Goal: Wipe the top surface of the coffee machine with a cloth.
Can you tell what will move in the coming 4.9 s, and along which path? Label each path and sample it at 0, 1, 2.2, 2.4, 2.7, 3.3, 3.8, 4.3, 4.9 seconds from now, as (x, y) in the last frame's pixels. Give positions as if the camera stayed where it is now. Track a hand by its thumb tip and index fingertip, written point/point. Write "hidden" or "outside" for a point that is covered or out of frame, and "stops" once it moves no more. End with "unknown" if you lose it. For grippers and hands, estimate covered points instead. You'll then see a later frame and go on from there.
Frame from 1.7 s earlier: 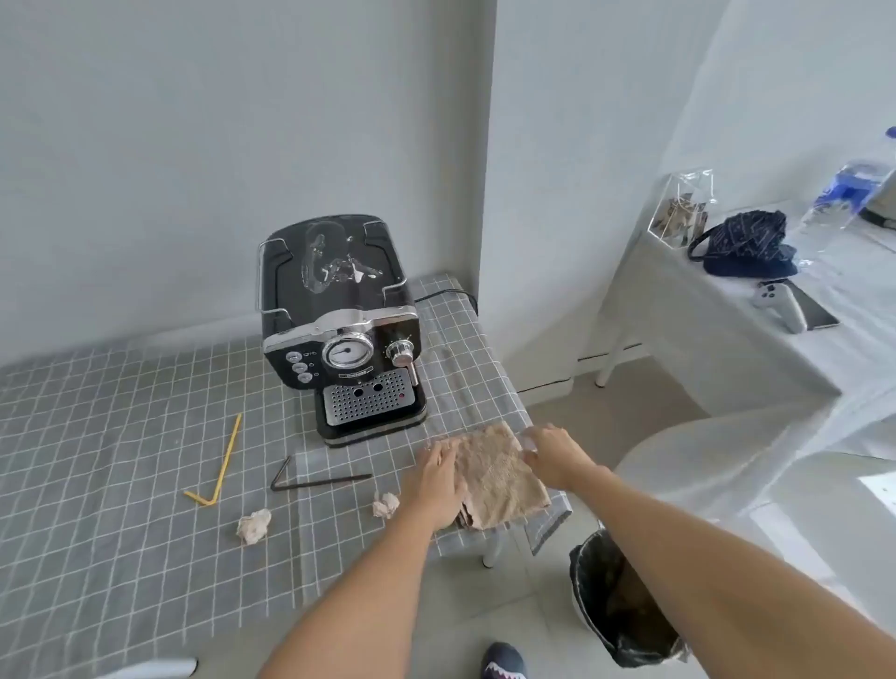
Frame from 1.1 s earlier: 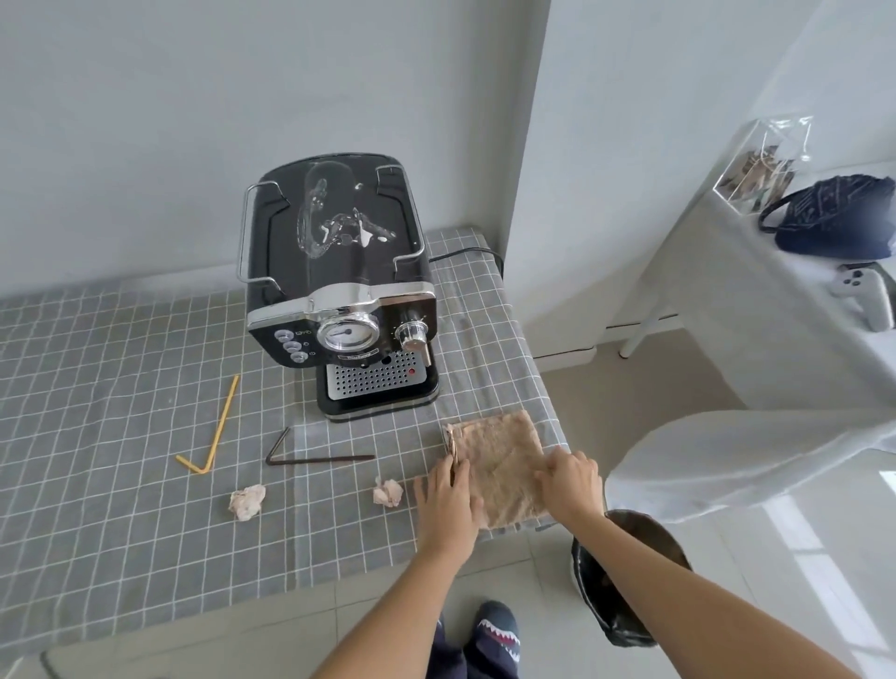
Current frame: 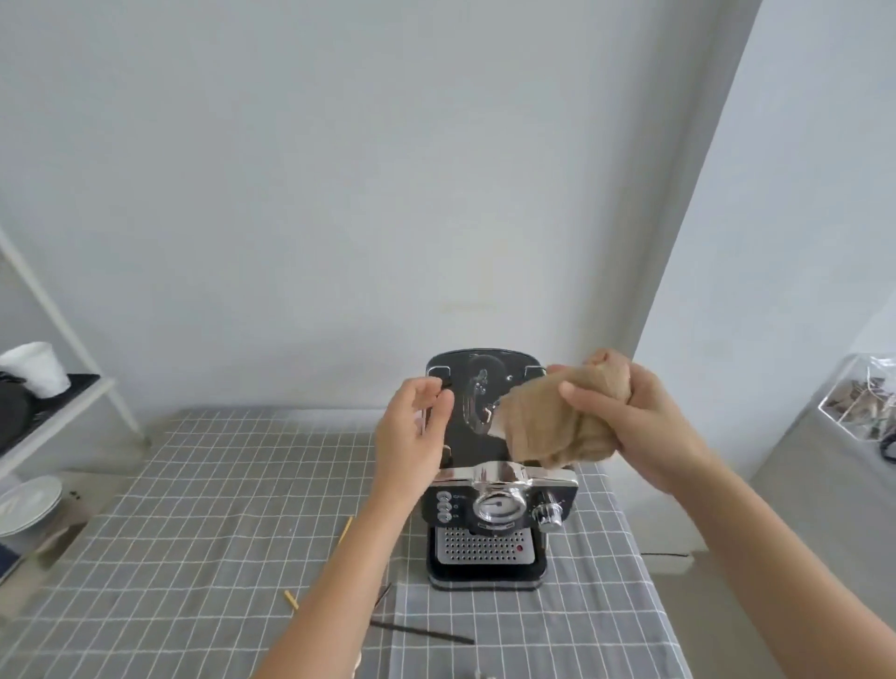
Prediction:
beige cloth with white tag: (557, 416) (469, 405) (479, 387) (497, 379) (511, 385) (509, 388) (462, 356) (518, 378) (498, 395)
left hand: (451, 394)/(446, 386) (428, 415)/(433, 402) stops
right hand: (558, 393)/(576, 384) (462, 374)/(460, 346) (467, 359)/(438, 363) (501, 358)/(487, 363) (508, 365)/(508, 360) (502, 359)/(482, 368) (467, 369)/(458, 366) (483, 397)/(514, 374) (490, 415)/(486, 382)

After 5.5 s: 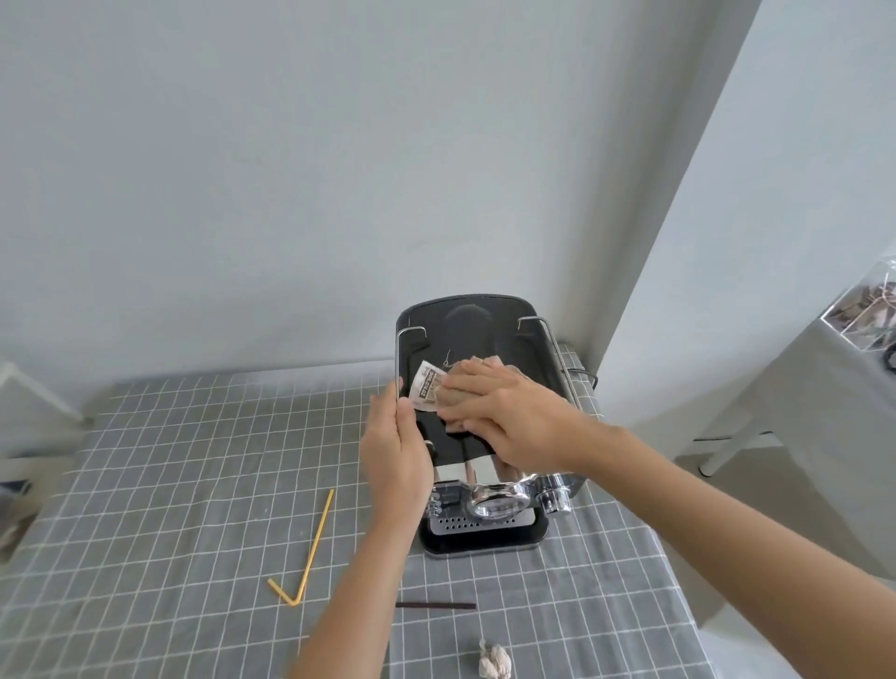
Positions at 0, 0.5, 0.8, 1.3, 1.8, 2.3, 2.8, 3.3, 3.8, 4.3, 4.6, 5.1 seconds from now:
beige cloth with white tag: (451, 393) (449, 394) (474, 317) (489, 419) (473, 323) (493, 444) (573, 385) (613, 438) (564, 360) (561, 389) (561, 399) (556, 382)
left hand: (399, 399)/(403, 375) (396, 400)/(396, 376) (395, 400)/(414, 377) (397, 403)/(401, 378) (396, 399)/(407, 376) (396, 399)/(399, 374) (505, 383)/(491, 340) (501, 384)/(492, 341) stops
right hand: (462, 419)/(444, 422) (468, 408)/(450, 413) (455, 338)/(467, 312) (503, 477)/(473, 424) (459, 352)/(460, 322) (551, 509)/(477, 458) (586, 402)/(563, 368) (648, 463)/(616, 430) (580, 365)/(549, 347) (585, 422)/(553, 394) (589, 430)/(556, 409) (582, 408)/(550, 387)

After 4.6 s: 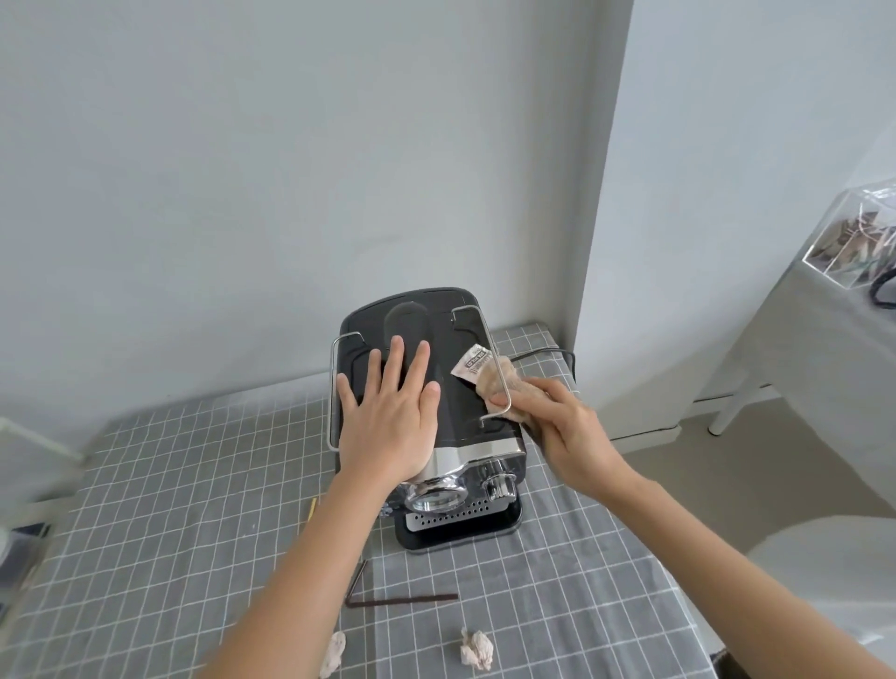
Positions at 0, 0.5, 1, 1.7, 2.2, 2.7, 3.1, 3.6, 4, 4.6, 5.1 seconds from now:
beige cloth with white tag: (500, 385) (494, 369) (526, 428) (526, 426) (512, 399) (515, 414) (520, 431) (466, 406) (460, 419) (478, 362) (466, 336)
left hand: (428, 380)/(421, 339) (426, 380)/(420, 339) (428, 384)/(421, 341) (430, 382)/(421, 341) (431, 379)/(422, 338) (431, 384)/(422, 341) (430, 381)/(422, 339) (398, 383)/(397, 346) (399, 385)/(393, 345) (396, 382)/(392, 343) (394, 379)/(393, 340)
right hand: (531, 413)/(495, 396) (524, 391)/(488, 374) (526, 429)/(495, 397) (514, 427)/(487, 392) (495, 438)/(484, 385) (502, 455)/(489, 396) (512, 470)/(501, 408) (493, 477)/(450, 432) (468, 471)/(445, 426) (485, 322)/(455, 311) (426, 291)/(419, 282)

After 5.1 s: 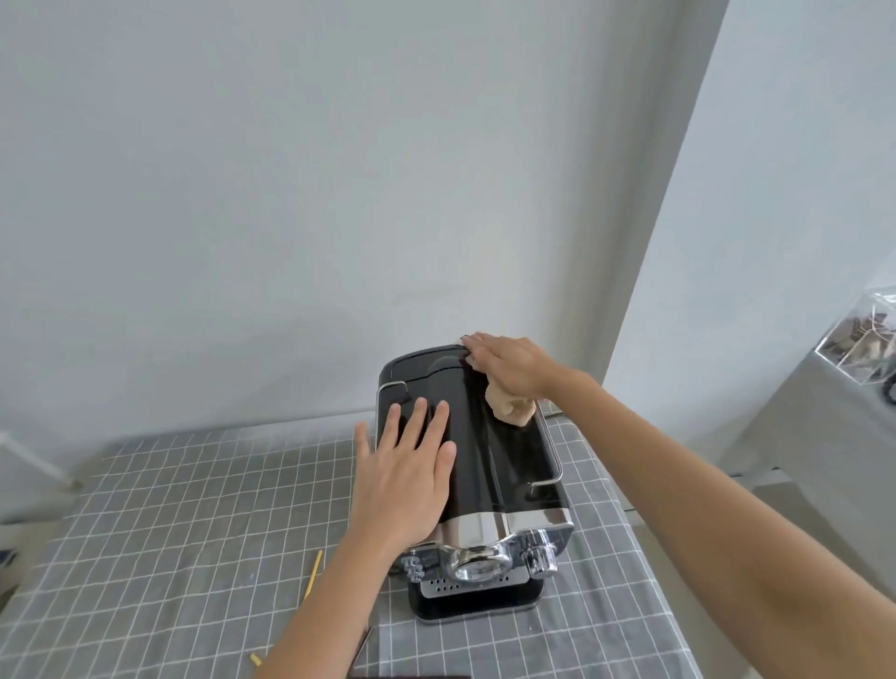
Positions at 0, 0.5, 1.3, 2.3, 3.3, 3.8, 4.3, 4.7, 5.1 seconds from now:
beige cloth with white tag: (508, 399) (508, 419) (496, 415) (537, 377) (533, 476) (540, 483) (612, 575) outside outside
left hand: (447, 441)/(442, 398) (448, 444)/(443, 399) (448, 441)/(443, 400) (445, 441)/(441, 399) (431, 442)/(400, 394) (430, 441)/(401, 395) (431, 435)/(402, 393) (427, 438)/(404, 404) (390, 428)/(377, 433)
right hand: (474, 351)/(464, 340) (474, 377)/(453, 355) (443, 372)/(424, 367) (529, 350)/(509, 362) (537, 452)/(531, 425) (555, 431)/(532, 416) (596, 501)/(569, 458) outside/(584, 621) (630, 528)/(608, 514)

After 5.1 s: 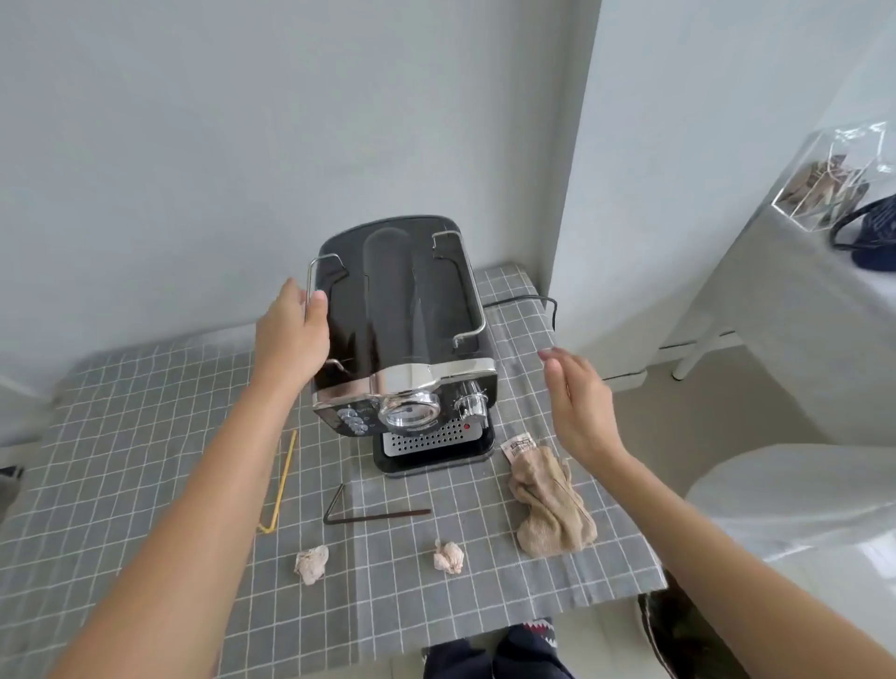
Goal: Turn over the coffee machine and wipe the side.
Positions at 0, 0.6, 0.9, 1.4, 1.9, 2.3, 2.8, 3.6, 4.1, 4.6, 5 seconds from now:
beige cloth with white tag: (550, 500) (550, 500) (550, 500) (550, 500) (550, 500) (550, 500) (533, 483) (502, 272) (476, 340) (485, 341) (476, 306)
black and chrome coffee machine: (405, 347) (402, 345) (379, 352) (367, 331) (389, 325) stops
left hand: (314, 291)/(307, 300) (305, 291)/(315, 299) (296, 273)/(303, 287) (317, 220)/(322, 226) (352, 220)/(357, 222) (345, 228)/(345, 220) (378, 294)/(355, 258) (384, 296)/(362, 256) (393, 300)/(366, 255) (417, 275)/(374, 255) (465, 241)/(413, 194)
right hand: (551, 362)/(536, 355) (474, 264)/(483, 290) (448, 281)/(453, 307) (377, 315)/(371, 348) (366, 346)/(361, 342) (458, 420)/(448, 414) (537, 499)/(538, 474) (503, 276)/(512, 252) (508, 337)/(502, 320) (510, 331)/(498, 308) (518, 300)/(507, 274)

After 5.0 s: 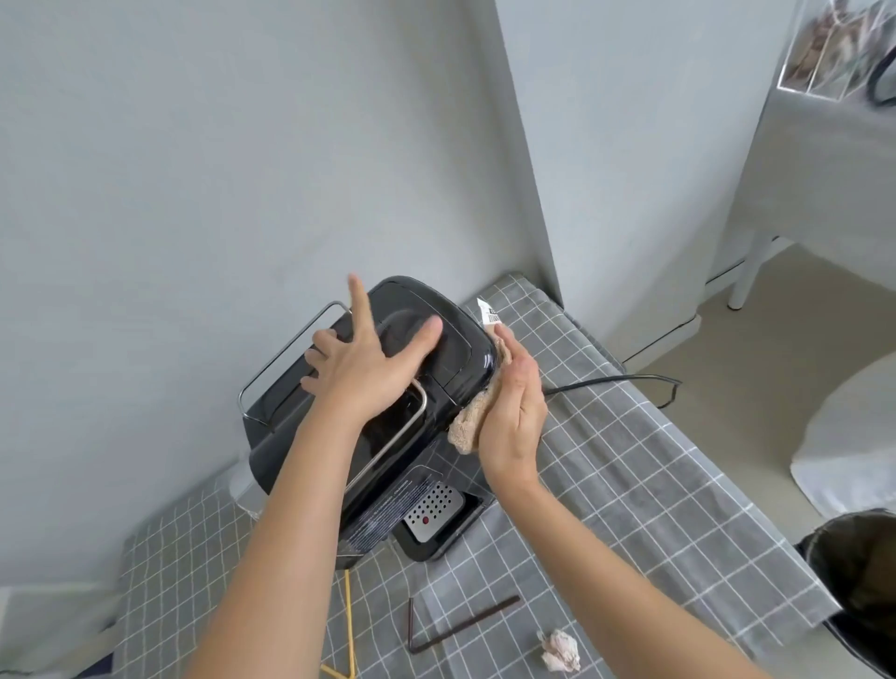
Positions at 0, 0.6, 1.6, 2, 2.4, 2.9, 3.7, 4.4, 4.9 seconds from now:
beige cloth with white tag: (476, 399) (509, 362) (557, 382) (553, 417) (542, 439) (554, 422) (545, 357) (499, 410) (482, 408)
left hand: (436, 315)/(359, 277) (443, 325)/(394, 288) (447, 331)/(400, 290) (446, 328)/(409, 286) (437, 326)/(407, 285) (439, 327)/(409, 285) (437, 327)/(407, 284) (435, 322)/(405, 283) (371, 321)/(386, 292)
right hand: (526, 355)/(502, 325) (521, 346)/(499, 313) (512, 359)/(505, 315) (522, 399)/(532, 367) (543, 412)/(536, 391) (547, 374)/(501, 374) (531, 363)/(514, 323) (540, 382)/(531, 352) (542, 331)/(544, 298)

